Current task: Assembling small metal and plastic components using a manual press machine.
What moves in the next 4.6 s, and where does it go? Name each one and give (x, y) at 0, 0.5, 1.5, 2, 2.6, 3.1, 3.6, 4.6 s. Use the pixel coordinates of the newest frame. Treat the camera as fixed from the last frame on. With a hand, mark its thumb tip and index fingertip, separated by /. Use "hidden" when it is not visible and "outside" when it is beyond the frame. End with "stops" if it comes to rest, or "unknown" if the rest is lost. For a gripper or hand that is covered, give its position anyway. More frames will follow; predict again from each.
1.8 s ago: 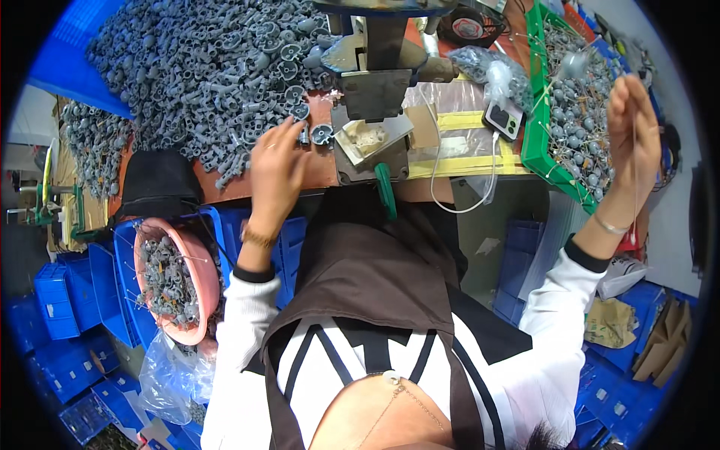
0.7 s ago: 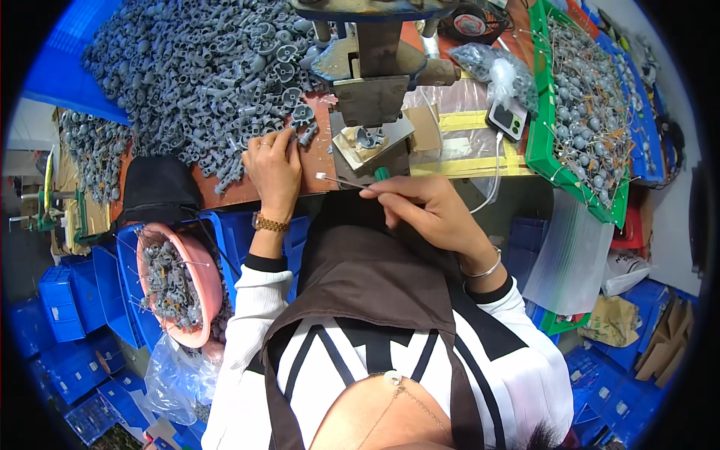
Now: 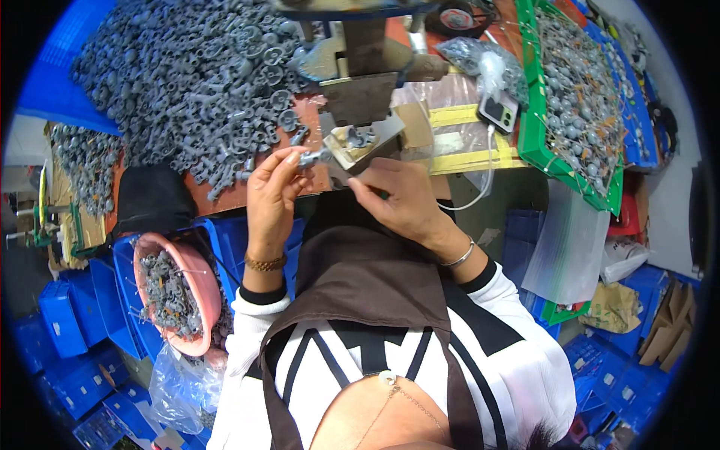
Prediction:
press lever with red knob: (417, 38) (417, 38) (417, 38) (417, 38) hidden hidden hidden (471, 199)
cord with grey ball: (347, 175) (391, 203) (371, 203) (360, 186) (359, 185) (361, 185) (364, 184) (356, 182)
grey plastic tube piece: (312, 157) (301, 165) (337, 182) (345, 139) (340, 136) (346, 139) (347, 135) (331, 136)
left hand: (292, 155)/(306, 150) (268, 175)/(285, 159) (319, 179)/(289, 149) (348, 151)/(340, 133) (346, 149)/(344, 132) (352, 148)/(349, 131) (353, 146)/(348, 130) (343, 148)/(333, 130)
right hand: (358, 181)/(365, 184) (366, 156)/(357, 159) (355, 181)/(349, 167) (363, 156)/(368, 155) (474, 122)/(477, 113) (481, 112)/(479, 98) (505, 113)/(501, 113) (416, 161)/(455, 145)

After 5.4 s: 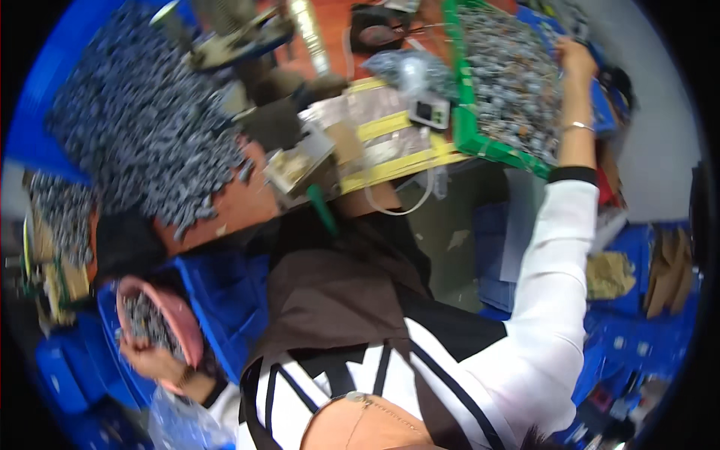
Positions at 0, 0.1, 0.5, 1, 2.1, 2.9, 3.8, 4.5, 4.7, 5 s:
press lever with red knob: (306, 28) (306, 28) (306, 28) (306, 28) (306, 28) (306, 28) (306, 28) (303, 18) (367, 204) (321, 64)
cord with grey ball: (137, 335) (141, 354) hidden hidden hidden hidden hidden hidden hidden hidden
cord with grey ball: hidden (557, 47) (568, 19) (387, 234) (298, 194) (303, 202) (298, 183) (290, 189) (290, 193) (288, 187)
grey plastic cup housing: hidden hidden hidden (277, 167) (293, 162) stops
grey plastic tube piece: hidden hidden hidden hidden (275, 178) (288, 200) (284, 170) (276, 164) (277, 168) (283, 172)
left hand: (133, 341)/(130, 330) (137, 332)/(137, 320) (237, 170)/(230, 159) (285, 180)/(284, 168) (265, 193)/(263, 179) (294, 214)/(299, 200) (285, 185)/(278, 175) (285, 176)/(284, 164) (285, 178)/(282, 168) (282, 194)/(280, 202)
right hand: (555, 38)/(553, 40) (583, 25)/(579, 26) (605, 11)/(600, 9) (455, 153)/(444, 171) (304, 204)/(308, 211) (305, 190)/(299, 198) (301, 179)/(304, 169) (303, 13)/(310, 1) (307, 177)/(343, 168) (450, 42)/(462, 31)

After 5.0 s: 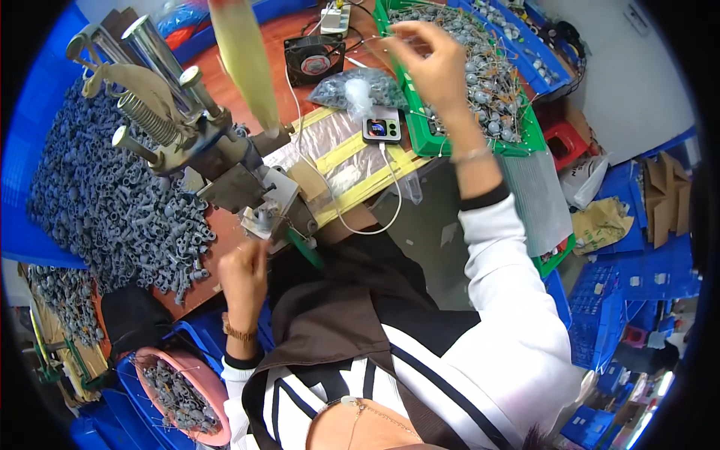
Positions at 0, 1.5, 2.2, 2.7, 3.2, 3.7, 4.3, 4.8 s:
cord with grey ball: hidden (385, 135) (326, 287) (321, 262) (323, 263) (317, 266) (270, 251) (271, 253)
left hand: (263, 243)/(264, 249) (215, 208)/(208, 200) (280, 212)/(268, 199) (221, 259)/(166, 258) (236, 214)/(179, 198) (166, 274)/(157, 269) (228, 241)/(228, 223) (236, 246)/(237, 224)
right hand: (387, 58)/(397, 42) (482, 117)/(452, 95) (325, 277)/(309, 274) (330, 263)/(335, 269) (329, 254)/(333, 264) (331, 258)/(327, 265) (280, 256)/(294, 265) (277, 261)/(288, 267)

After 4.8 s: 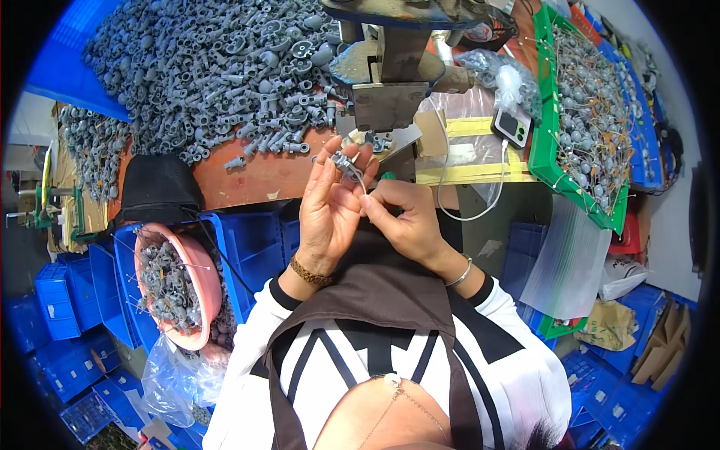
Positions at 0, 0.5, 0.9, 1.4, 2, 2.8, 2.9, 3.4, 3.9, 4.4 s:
press lever with red knob: (442, 47) (442, 47) (442, 47) (442, 47) (442, 47) (442, 47) (442, 47) (454, 206) (441, 44) (441, 44)
cord with grey ball: (363, 189) (368, 198) (363, 190) (385, 202) (378, 176) (378, 162) (381, 162) (376, 167) (364, 183) hidden
grey plastic cup housing: (378, 142) (378, 142) (378, 142) (378, 142) (378, 142) (378, 142) (378, 142) (378, 142) (277, 197) hidden
grey plastic tube piece: (345, 165) (345, 166) (345, 169) (388, 192) (376, 167) (354, 149) (357, 147) (351, 145) (243, 199) hidden
left hand: (328, 162)/(338, 139) (332, 167)/(335, 138) (327, 169)/(343, 145) (365, 219)/(381, 216) (373, 183)/(369, 166) (364, 158)/(364, 143) (366, 156)/(367, 141) (364, 155)/(357, 143) (211, 218)/(232, 223) (158, 263)/(158, 243)
right hand: (367, 200)/(373, 212) (373, 206)/(379, 218) (371, 202)/(374, 210) (391, 188)/(381, 193) (379, 173)/(380, 164) (415, 140)/(415, 128) (444, 75)/(436, 74) (422, 226)/(451, 219) (592, 108)/(598, 107) (670, 89)/(668, 93)

